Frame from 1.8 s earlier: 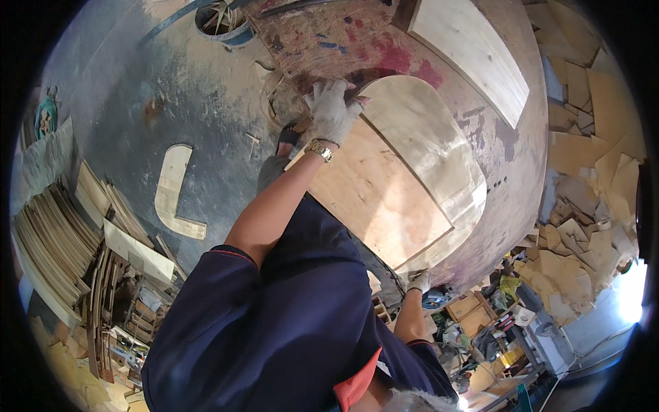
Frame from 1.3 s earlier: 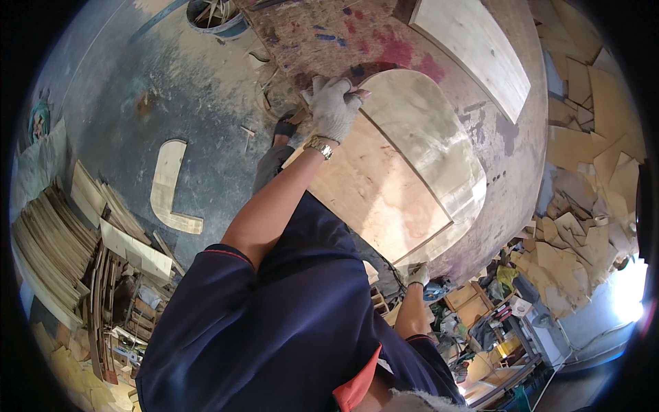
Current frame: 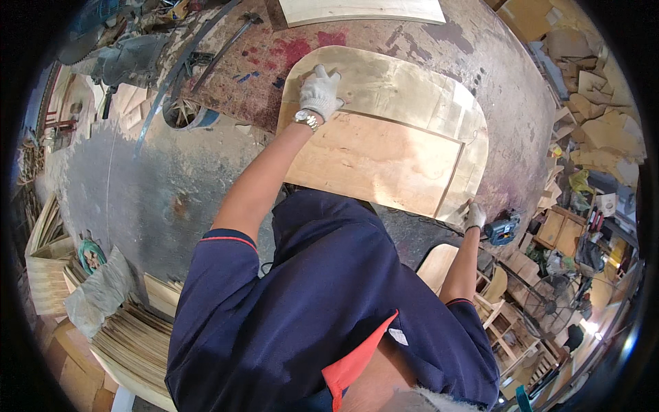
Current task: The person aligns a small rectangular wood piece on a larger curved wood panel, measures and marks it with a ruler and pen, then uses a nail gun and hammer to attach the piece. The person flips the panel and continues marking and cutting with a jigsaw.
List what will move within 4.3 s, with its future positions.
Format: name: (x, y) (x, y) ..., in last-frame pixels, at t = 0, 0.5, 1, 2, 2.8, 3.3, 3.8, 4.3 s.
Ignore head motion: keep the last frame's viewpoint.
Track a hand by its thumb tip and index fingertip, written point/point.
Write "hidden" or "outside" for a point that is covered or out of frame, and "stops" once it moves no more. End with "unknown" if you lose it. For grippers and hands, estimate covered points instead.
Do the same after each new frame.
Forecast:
pen with blue cap: hidden hidden hidden (360, 113) (306, 114) (355, 123) (428, 138) (466, 150)
left hand: (346, 101)/(335, 73) (346, 100)/(333, 68) (345, 98)/(334, 69) (348, 92)/(332, 83) (360, 102)/(348, 84) (354, 105)/(344, 86) (346, 103)/(331, 86) (337, 98)/(318, 82)

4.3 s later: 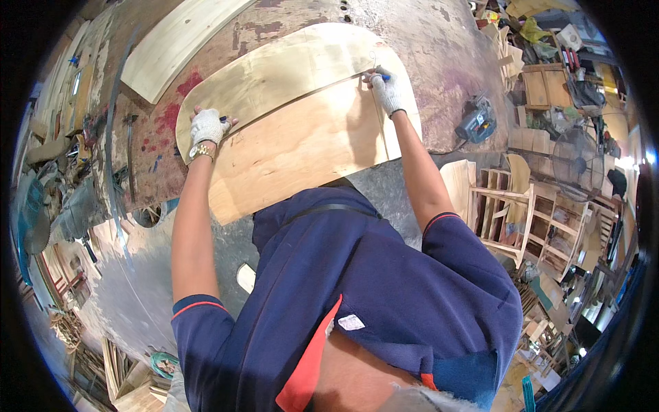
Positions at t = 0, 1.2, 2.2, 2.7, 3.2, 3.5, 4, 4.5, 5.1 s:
L-shaped curved wooden template: (293, 64) (294, 69) (294, 63) (300, 57) (321, 93) (391, 58) (456, 15) (450, 1) (450, 1)
pen with blue cap: (378, 75) (375, 126) (439, 141) (425, 116) hidden hidden hidden (364, 76) (307, 138)
left hand: (235, 121)/(213, 120) (231, 121)/(208, 124) (226, 119)/(210, 121) (169, 130)/(166, 136) (167, 136)/(167, 137) (183, 138)/(180, 133) (192, 178)/(188, 173) (246, 158)/(248, 159) (287, 143)/(281, 141)
right hand: (371, 74)/(365, 74) (373, 131)/(375, 125) (416, 142)/(423, 142) (398, 120)/(406, 121) (425, 162)/(418, 166) (444, 157)/(437, 163) (470, 67)/(464, 72) (375, 74)/(357, 66) (308, 129)/(304, 140)

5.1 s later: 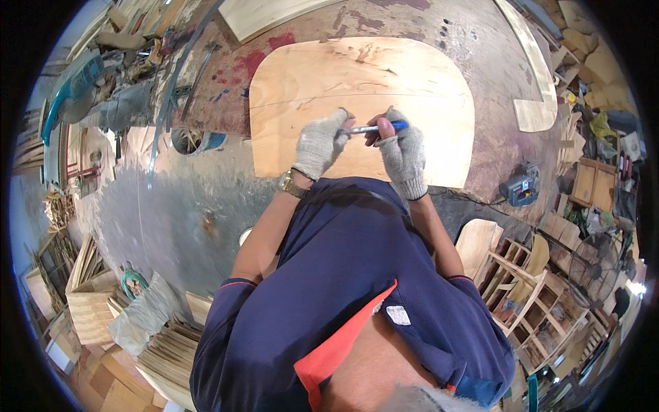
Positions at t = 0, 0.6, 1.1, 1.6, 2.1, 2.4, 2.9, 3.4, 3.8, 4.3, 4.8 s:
rounded plywood panel: (360, 101) (360, 101) (360, 101) (360, 101) (360, 101) (360, 101) (365, 107) (364, 110) (368, 107) (364, 106) (366, 113)
pen with blue cap: (373, 129) (357, 142) (376, 147) hidden hidden hidden hidden hidden hidden hidden hidden
left hand: (351, 127)/(347, 123) (341, 147)/(337, 142) (351, 163)/(344, 159) (360, 192)/(354, 178) (382, 210)/(377, 197) (297, 162)/(286, 152) (241, 138)/(240, 137) (244, 154)/(237, 133) (258, 167)/(246, 134) (256, 165)/(248, 157) (257, 167)/(250, 161)
right hand: (380, 118)/(370, 128) (351, 138)/(350, 142) (387, 134)/(376, 144) (610, 163)/(591, 142) (618, 190)/(615, 188) (591, 171)/(589, 169) (460, 152)/(459, 153) (459, 152)/(458, 154) (458, 153)/(454, 153) (456, 150)/(454, 154) (457, 159)/(455, 163)

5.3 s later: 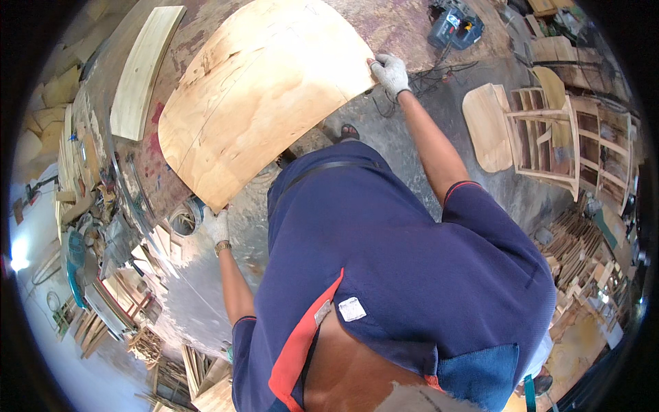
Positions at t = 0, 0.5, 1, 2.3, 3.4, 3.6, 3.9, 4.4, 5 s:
left hand: (225, 206)/(216, 205) (223, 207)/(213, 207) (220, 211)/(213, 207) (176, 172)/(181, 172) (195, 164)/(182, 169) (267, 147)/(245, 126) (283, 148)/(273, 119) (292, 144)/(275, 125) (240, 198)/(244, 192)
right hand: (369, 64)/(374, 64) (382, 81)/(377, 65) (384, 82)/(374, 64) (349, 42)/(352, 43) (365, 48)/(366, 48) (367, 57)/(370, 63) (364, 62)/(366, 66) (371, 63)/(371, 65) (275, 51)/(275, 30)

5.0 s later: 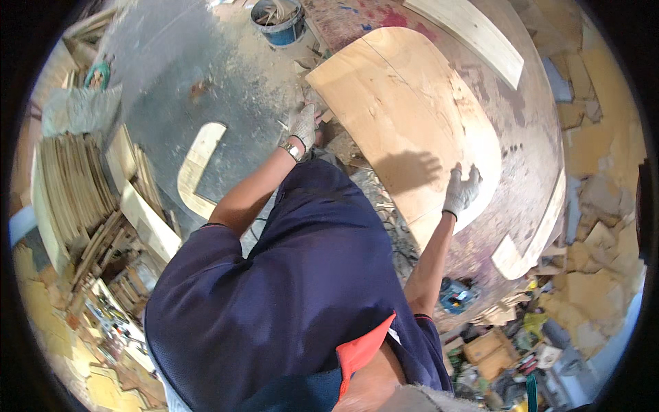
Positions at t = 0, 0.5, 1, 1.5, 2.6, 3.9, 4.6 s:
rounded plywood panel: (412, 129) (392, 110) (391, 99) (390, 98) (391, 97) (418, 127) (387, 88)
left hand: (311, 100)/(317, 103) (324, 97)/(327, 99) (327, 102)/(330, 107) (331, 101)/(325, 103) (333, 100)/(331, 109) (322, 90)/(312, 85) (352, 82)/(337, 93)
right hand: (456, 165)/(473, 167) (440, 62)/(455, 60) (441, 55)/(448, 66) (444, 58)/(449, 66) (442, 54)/(448, 64) (445, 59)/(451, 67) (371, 5)/outside

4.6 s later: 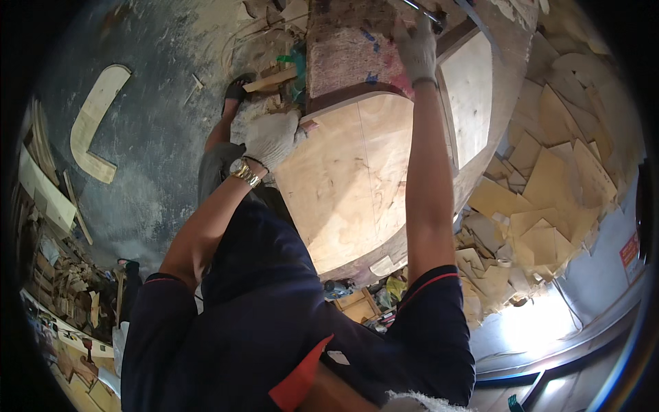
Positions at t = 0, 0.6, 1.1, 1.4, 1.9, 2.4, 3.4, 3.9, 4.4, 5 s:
rounded plywood panel: (350, 175) (344, 172) (350, 170) (351, 170) (348, 173) (348, 185) (352, 212) (358, 208) (363, 207) (360, 199)
metal claw hammer: (420, 9) (425, 51) (386, 80) (387, 84) (358, 90) (358, 88) (257, 298) (253, 300) (285, 231) (290, 212)
left hand: (312, 128)/(286, 127) (316, 125)/(297, 104) (315, 127)/(308, 111) (314, 127)/(308, 111) (315, 125)/(308, 112) (307, 120)/(299, 103) (341, 221)/(361, 217) (334, 240)/(349, 235) (332, 233)/(349, 237) (333, 229)/(346, 229)
right hand: (400, 30)/(415, 20) (415, 41)/(431, 35) (424, 108)/(418, 94) (425, 105)/(422, 96) (398, 110)/(395, 100) (390, 125)/(386, 110) (263, 297)/(257, 290) (276, 298)/(274, 289) (292, 241)/(295, 242) (293, 228)/(297, 227)

